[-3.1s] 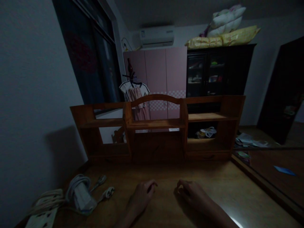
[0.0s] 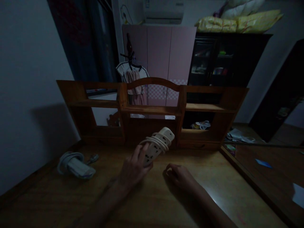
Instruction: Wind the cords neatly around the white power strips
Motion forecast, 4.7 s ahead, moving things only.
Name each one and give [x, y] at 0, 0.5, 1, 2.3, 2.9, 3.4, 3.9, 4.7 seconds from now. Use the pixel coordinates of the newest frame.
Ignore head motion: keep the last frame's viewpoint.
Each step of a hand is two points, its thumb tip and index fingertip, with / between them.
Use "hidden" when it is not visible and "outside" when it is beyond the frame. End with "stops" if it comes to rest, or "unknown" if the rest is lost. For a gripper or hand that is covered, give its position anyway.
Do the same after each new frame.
cream-white power strip with cord: [156, 146] [161, 160] [162, 173] [164, 168] [174, 184] [172, 184] [168, 181] [155, 166]
left hand: [149, 161]/[149, 144] [157, 174]/[156, 154] [158, 184]/[162, 167] [158, 181]/[159, 160] [163, 198]/[166, 173] [162, 196]/[167, 168] [161, 197]/[163, 169] [155, 178]/[149, 156]
right hand: [171, 173]/[167, 171] [168, 174]/[166, 175] [171, 169]/[167, 159] [189, 154]/[187, 156] unknown

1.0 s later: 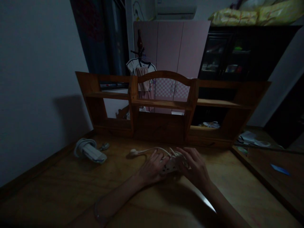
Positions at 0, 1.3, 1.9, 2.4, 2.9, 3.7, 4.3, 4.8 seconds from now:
cream-white power strip with cord: [172, 163] [173, 159] [184, 175] [182, 174] [178, 171] [165, 156] [162, 149] [157, 149]
left hand: [166, 175]/[171, 159] [166, 172]/[168, 152] [172, 187]/[176, 163] [171, 186]/[176, 160] [170, 186]/[172, 161] [165, 167]/[159, 146] [162, 159]/[153, 145] [158, 153]/[150, 143]
right hand: [180, 160]/[177, 151] [199, 149]/[196, 151] unknown

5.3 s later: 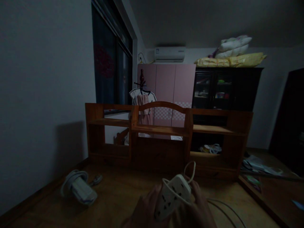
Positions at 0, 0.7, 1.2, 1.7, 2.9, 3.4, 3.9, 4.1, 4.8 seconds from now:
cream-white power strip with cord: [171, 198] [173, 202] [147, 182] [155, 195] [155, 198] stops
left hand: [167, 216]/[161, 184] [168, 220]/[170, 190] [144, 174]/[153, 177] [155, 184]/[164, 197] [158, 188]/[167, 204] [158, 190]/[165, 204] [158, 189]/[165, 203] [157, 189]/[165, 204] [160, 189]/[167, 201]
right hand: [185, 192]/[183, 178] [209, 179]/[208, 186] [211, 176]/[201, 173] [193, 179]/[183, 174] unknown

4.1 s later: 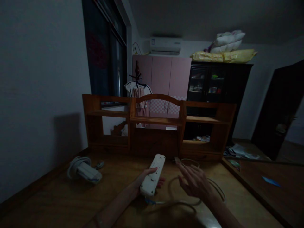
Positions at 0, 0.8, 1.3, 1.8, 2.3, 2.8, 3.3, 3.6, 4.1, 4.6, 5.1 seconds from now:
cream-white power strip with cord: [153, 175] [154, 175] [147, 169] [142, 168] [150, 168] [167, 194] [165, 194] [158, 178] [159, 181] [161, 202] [159, 189]
left hand: [155, 168]/[162, 179] [157, 168]/[163, 177] [148, 162]/[154, 162] [142, 162]/[147, 160] [154, 166]/[156, 167] [167, 193]/[174, 192] [166, 191]/[173, 195] [157, 172]/[166, 180] [158, 174]/[166, 182] [159, 203]/[169, 202] [157, 183]/[165, 193]
right hand: [183, 177]/[177, 164] [182, 170]/[182, 173] [181, 173]/[180, 175] [191, 182]/[191, 183] [198, 182]/[192, 181] [189, 169]/[189, 172] [189, 172]/[187, 177] [190, 170]/[183, 167] [187, 169]/[183, 163] [184, 174]/[176, 171] [179, 181]/[181, 160]

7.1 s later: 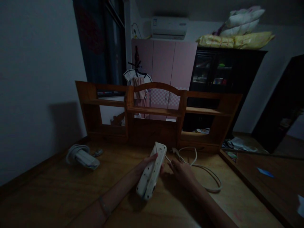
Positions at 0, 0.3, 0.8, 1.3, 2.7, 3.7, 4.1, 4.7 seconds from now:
cream-white power strip with cord: [152, 170] [152, 167] [150, 163] [151, 153] [144, 155] [151, 176] [147, 163] [153, 157]
left hand: [156, 154]/[162, 165] [159, 152]/[160, 155] [158, 150]/[154, 143] [155, 154]/[155, 140] [146, 140]/[151, 145] [155, 157]/[163, 172] [152, 145]/[158, 152] [161, 158]/[157, 146]
right hand: [171, 164]/[173, 168] [169, 165]/[171, 169] [169, 167]/[169, 170] [169, 169]/[170, 170] [176, 164]/[179, 168] [170, 175]/[163, 164] [171, 168]/[168, 161] [171, 170]/[175, 173]

